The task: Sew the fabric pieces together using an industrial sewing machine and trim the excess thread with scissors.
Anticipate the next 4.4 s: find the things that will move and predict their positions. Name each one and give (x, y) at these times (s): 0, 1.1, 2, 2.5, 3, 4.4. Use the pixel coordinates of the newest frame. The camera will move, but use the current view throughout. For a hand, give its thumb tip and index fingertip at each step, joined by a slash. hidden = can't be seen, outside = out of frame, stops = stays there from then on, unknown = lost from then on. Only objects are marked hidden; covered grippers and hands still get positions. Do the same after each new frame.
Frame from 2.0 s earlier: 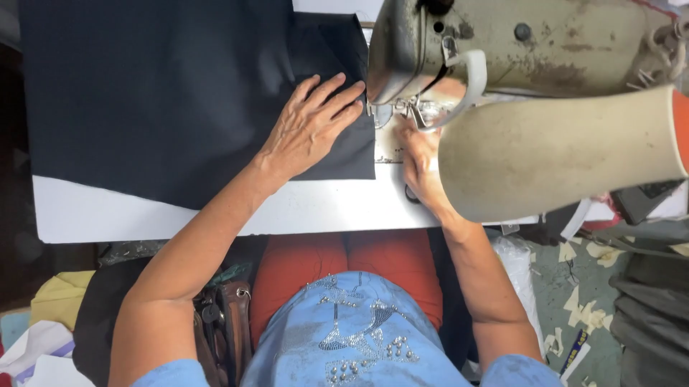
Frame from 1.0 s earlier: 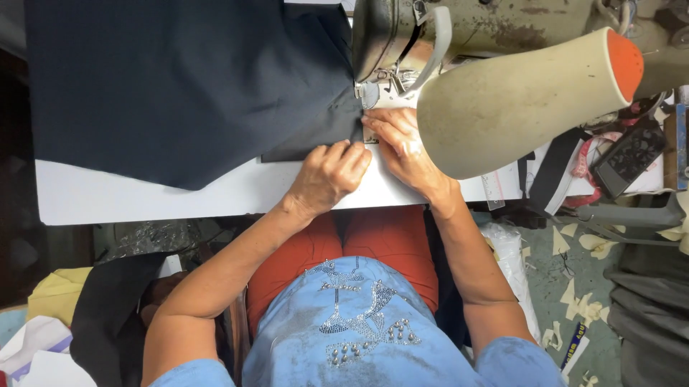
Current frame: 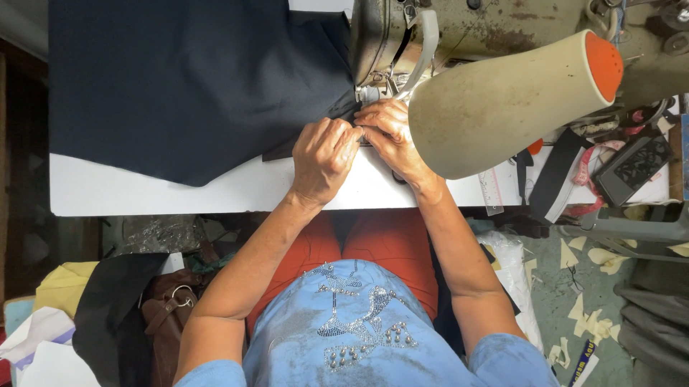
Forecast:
left hand: (361, 129)/(357, 135) (346, 145)/(369, 139) (344, 157)/(372, 173) (342, 150)/(371, 165) (339, 140)/(360, 156) (338, 119)/(365, 132)
right hand: (355, 127)/(353, 122) (376, 167)/(370, 163) (378, 185)/(374, 173) (374, 181)/(373, 166) (371, 180)/(371, 159) (370, 169)/(374, 140)

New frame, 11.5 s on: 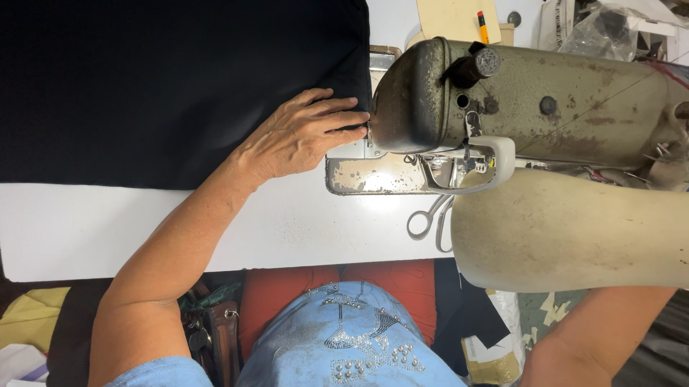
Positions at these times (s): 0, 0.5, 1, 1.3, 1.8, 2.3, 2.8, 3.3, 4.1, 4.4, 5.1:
dark navy fabric panel with pocket lining: (178, 77) (178, 79) (175, 66) (196, 67) (188, 103) (181, 192) (175, 201) (181, 195) (178, 193) (180, 191) (188, 188)
left hand: (340, 131)/(365, 131) (337, 128)/(363, 131) (339, 109)/(366, 115) (203, 121)/(178, 52) (123, 181)/(128, 181) outside/(50, 12) (341, 204)/(341, 150) (348, 215)/(351, 165) (351, 215)/(351, 160) (351, 214)/(352, 158) (347, 199)/(352, 143)

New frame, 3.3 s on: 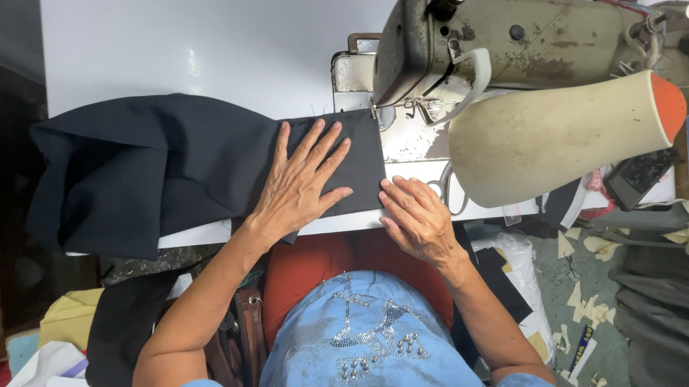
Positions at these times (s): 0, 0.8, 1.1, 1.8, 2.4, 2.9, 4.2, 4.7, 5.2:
dark navy fabric panel with pocket lining: (205, 167) (203, 163) (204, 161) (210, 158) (202, 148) (201, 139) (205, 119) stops
left hand: (351, 189)/(350, 143) (354, 190)/(350, 140) (354, 189)/(351, 138) (349, 175)/(349, 123) (344, 160)/(343, 105) (343, 151)/(340, 98) (339, 131)/(336, 75) (337, 125)/(335, 69) (339, 122)/(336, 67)
right hand: (380, 220)/(376, 197) (385, 214)/(380, 199) (386, 216)/(382, 204) (381, 208)/(380, 190) (374, 197)/(378, 176) (374, 189)/(377, 167) (367, 173)/(373, 144) (370, 176)/(370, 156) (370, 175)/(371, 158)

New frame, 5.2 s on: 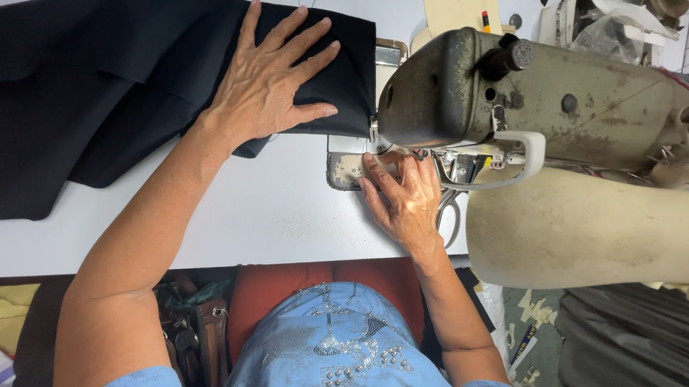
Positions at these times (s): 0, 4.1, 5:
dark navy fabric panel with pocket lining: (172, 82) (176, 61) (210, 179)
left hand: (335, 109)/(340, 45) outside outside
right hand: (364, 174)/(368, 155) (479, 248)/(480, 231) (351, 220)/(341, 198)

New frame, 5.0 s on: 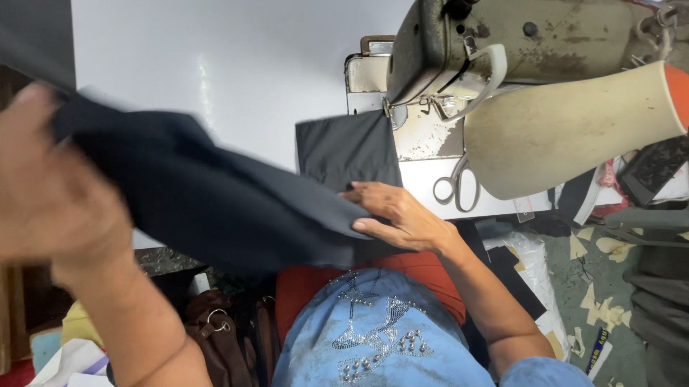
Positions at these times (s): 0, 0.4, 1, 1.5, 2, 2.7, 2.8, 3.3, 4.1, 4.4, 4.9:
dark navy fabric panel with pocket lining: (231, 199) (236, 150) (243, 157) (247, 153) (244, 148) (238, 142) (237, 139) (234, 130) (249, 120) (252, 120) (254, 125)
left hand: (36, 131)/(52, 135) (337, 123)/(345, 92) (364, 170)/(356, 124) (362, 180)/(350, 124) (361, 174)/(351, 119) (360, 158)/(349, 104) (360, 155)/(349, 101) (358, 144)/(345, 88) (404, 173)/(419, 163) (387, 156)/(390, 162) (393, 165)/(379, 168)
right hand: (353, 223)/(345, 206) (377, 192)/(361, 162) (398, 234)/(392, 181) (405, 232)/(403, 191) (401, 226)/(402, 186) (395, 214)/(401, 173) (395, 210)/(401, 170) (392, 198)/(403, 158) (423, 161)/(414, 151) (414, 167)/(413, 150) (417, 154)/(419, 154)

